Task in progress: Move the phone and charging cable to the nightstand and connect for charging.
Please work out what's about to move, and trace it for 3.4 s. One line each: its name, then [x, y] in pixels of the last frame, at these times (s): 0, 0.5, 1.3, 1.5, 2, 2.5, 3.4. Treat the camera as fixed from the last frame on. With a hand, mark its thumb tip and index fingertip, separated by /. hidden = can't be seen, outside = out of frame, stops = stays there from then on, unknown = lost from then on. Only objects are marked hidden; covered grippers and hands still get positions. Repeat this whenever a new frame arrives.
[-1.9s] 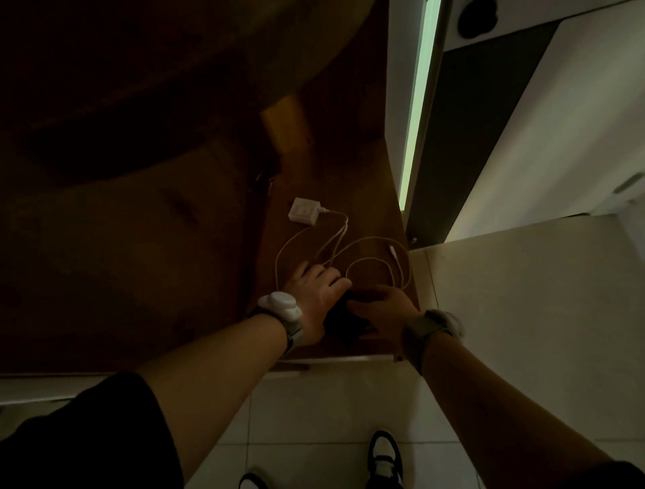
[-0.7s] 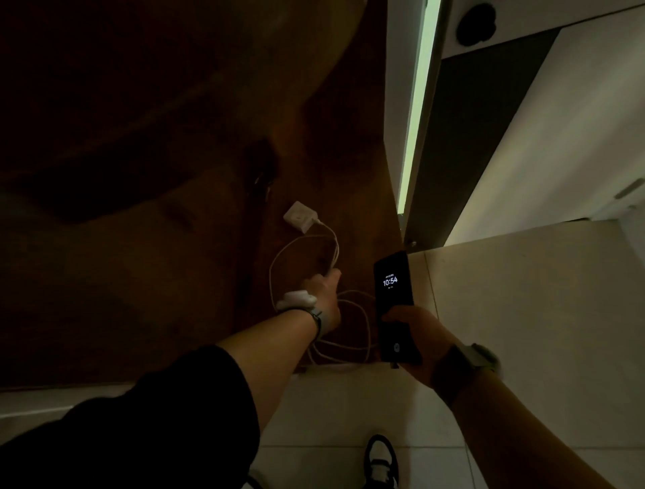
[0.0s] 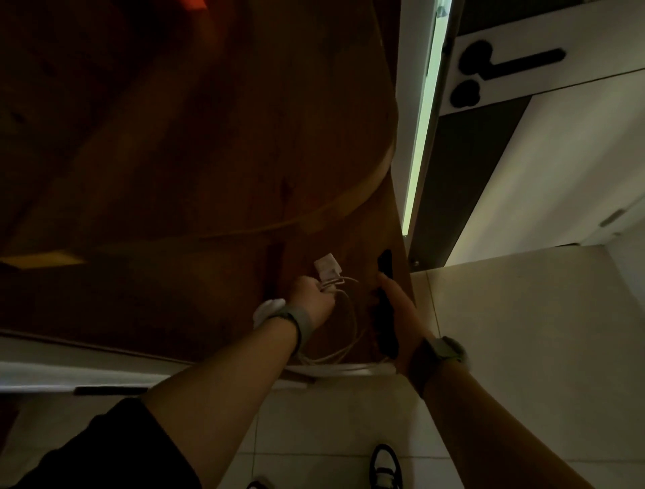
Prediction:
black smartphone: [386, 305] [381, 300] [351, 305] [390, 283] [557, 134] [576, 34] [541, 11]
white charger with cable: [328, 268] [374, 392] [333, 404] [300, 287] [545, 248] [552, 157] [532, 130]
white and dark gray door: [524, 136] [524, 136] [524, 136] [524, 136] outside outside outside
left hand: [333, 287]/[334, 295] [365, 317]/[366, 322] [358, 308]/[360, 320] [394, 272]/[395, 261] [564, 127]/[548, 133] [572, 33]/[564, 79] [542, 9]/[545, 40]
right hand: [374, 277]/[363, 293] [342, 279]/[365, 274] [331, 265]/[350, 272] [379, 231]/[381, 245] [582, 4]/outside [512, 41]/outside [473, 35]/outside

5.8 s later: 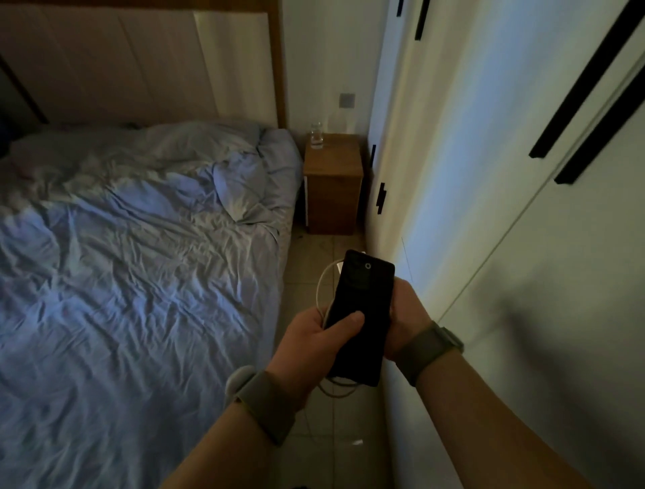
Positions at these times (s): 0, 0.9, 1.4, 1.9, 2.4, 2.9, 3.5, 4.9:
black smartphone: [360, 318] [344, 172] [333, 146] [334, 124] [337, 109] [331, 103] [332, 109] [337, 112]
white charger with cable: [336, 268] [345, 138] [334, 119] [337, 101] [333, 93] [328, 96] [337, 107] [343, 114]
left hand: [357, 315]/[364, 318] [342, 163]/[339, 163] [333, 133]/[326, 140] [327, 115]/[326, 121] [331, 98]/[326, 109] [339, 101]/[330, 100] [337, 106]/[335, 113] [345, 111]/[343, 118]
right hand: [369, 282]/[359, 280] [353, 161]/[344, 166] [336, 131]/[330, 143] [341, 109]/[333, 118] [337, 95]/[334, 105] [331, 93]/[329, 104] [340, 111]/[335, 111] [345, 112]/[348, 109]

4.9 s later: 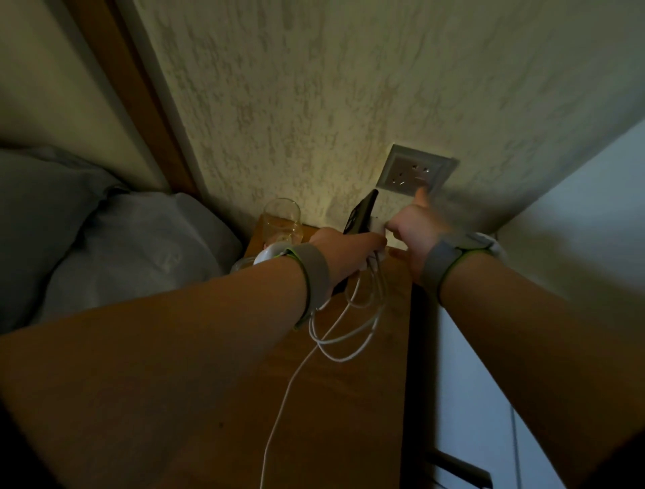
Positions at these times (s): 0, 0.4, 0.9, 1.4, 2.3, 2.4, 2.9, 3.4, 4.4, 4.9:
black smartphone: [354, 228] [354, 222] [351, 221] [346, 219] [323, 312] [317, 326] [319, 300] [345, 238] [362, 215] [360, 211]
white charger with cable: [376, 242] [372, 236] [370, 230] [366, 229] [368, 308] [366, 314] [382, 270] [401, 205] [416, 195] [419, 187]
left hand: [387, 243]/[371, 256] [383, 238]/[367, 249] [379, 233]/[365, 245] [373, 235]/[366, 247] [346, 335]/[340, 324] [340, 345]/[332, 334] [326, 315]/[336, 307] [356, 253]/[357, 240] [376, 216]/[373, 213] [374, 214]/[372, 214]
right hand: [388, 225]/[407, 195] [398, 209]/[405, 195] [397, 202]/[401, 193] [401, 216]/[403, 194] [356, 305]/[362, 304] [353, 308]/[358, 308] [373, 268]/[368, 274] [383, 211]/[392, 211] [409, 197]/[411, 193] [418, 183]/[413, 192]

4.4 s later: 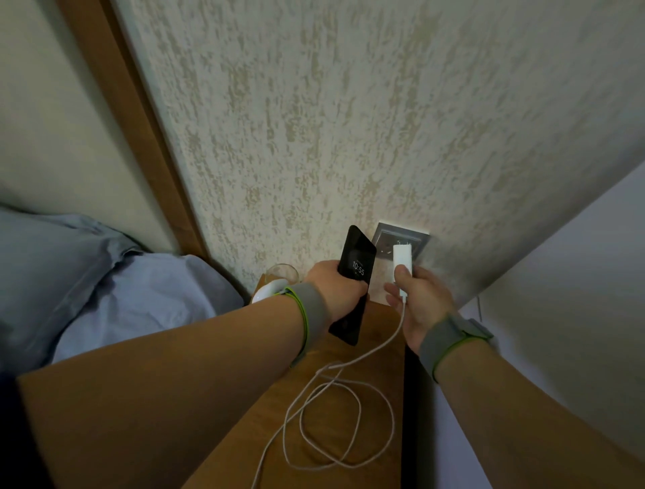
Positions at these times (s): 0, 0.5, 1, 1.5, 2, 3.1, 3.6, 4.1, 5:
black smartphone: [354, 284] [352, 281] [360, 285] [361, 294] [358, 318] [332, 383] outside outside outside
white charger with cable: [403, 262] [406, 255] [406, 246] [406, 248] [406, 252] [406, 252] [406, 252] [407, 266] [407, 271]
left hand: [366, 286]/[364, 283] [364, 285]/[363, 284] [370, 301]/[371, 293] [369, 311]/[370, 301] [376, 326]/[370, 320] [337, 398]/[340, 376] outside outside outside
right hand: [396, 268]/[398, 262] [403, 256]/[400, 261] [406, 239]/[406, 254] [413, 228]/[400, 278] [398, 290]/[405, 314] [358, 386]/[348, 389] [353, 471]/[356, 452] outside outside

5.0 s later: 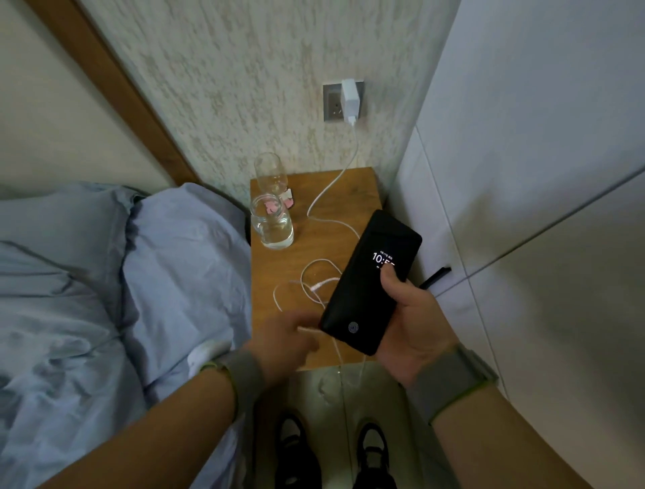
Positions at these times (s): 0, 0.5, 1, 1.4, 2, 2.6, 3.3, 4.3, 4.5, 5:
black smartphone: [371, 282] [353, 296] [357, 235] [365, 199] [349, 202] [348, 230] [347, 260] [338, 257] [337, 261] [334, 265]
white charger with cable: [350, 101] [350, 98] [350, 94] [348, 90] [347, 89] [347, 93] [348, 94] [344, 107] [343, 110] [347, 123]
left hand: [316, 337]/[330, 322] [309, 262]/[319, 269] [303, 266]/[317, 280] [322, 263]/[330, 287] [326, 277]/[330, 301] [331, 282]/[339, 289] [365, 287]/[345, 295] [322, 292]/[327, 307] [322, 291]/[324, 309] [319, 286]/[313, 300]
right hand: [380, 267]/[358, 260] [360, 275]/[338, 271] [360, 214]/[347, 211] [370, 176]/[358, 171] [352, 187]/[338, 182] [345, 215]/[342, 216] [339, 249]/[346, 259] [343, 252]/[348, 245] [340, 257]/[346, 251] [335, 261]/[341, 259]

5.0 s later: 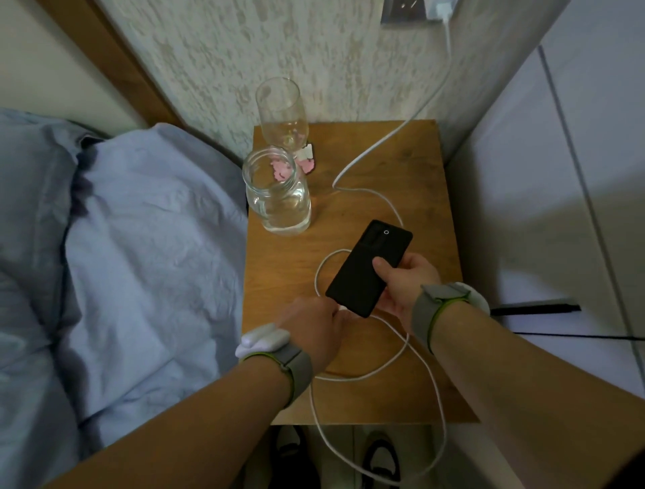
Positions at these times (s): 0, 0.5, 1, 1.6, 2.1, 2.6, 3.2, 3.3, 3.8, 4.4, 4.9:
black smartphone: [369, 268] [367, 263] [342, 329] [342, 329] hidden hidden hidden hidden hidden hidden hidden
white charger with cable: [439, 8] [371, 199] outside outside hidden hidden hidden hidden hidden hidden hidden
left hand: [346, 303]/[333, 320] [351, 299]/[331, 308] [265, 351]/[273, 311] unknown
right hand: [372, 262]/[381, 259] [368, 255]/[380, 275] [291, 238]/[283, 275] unknown

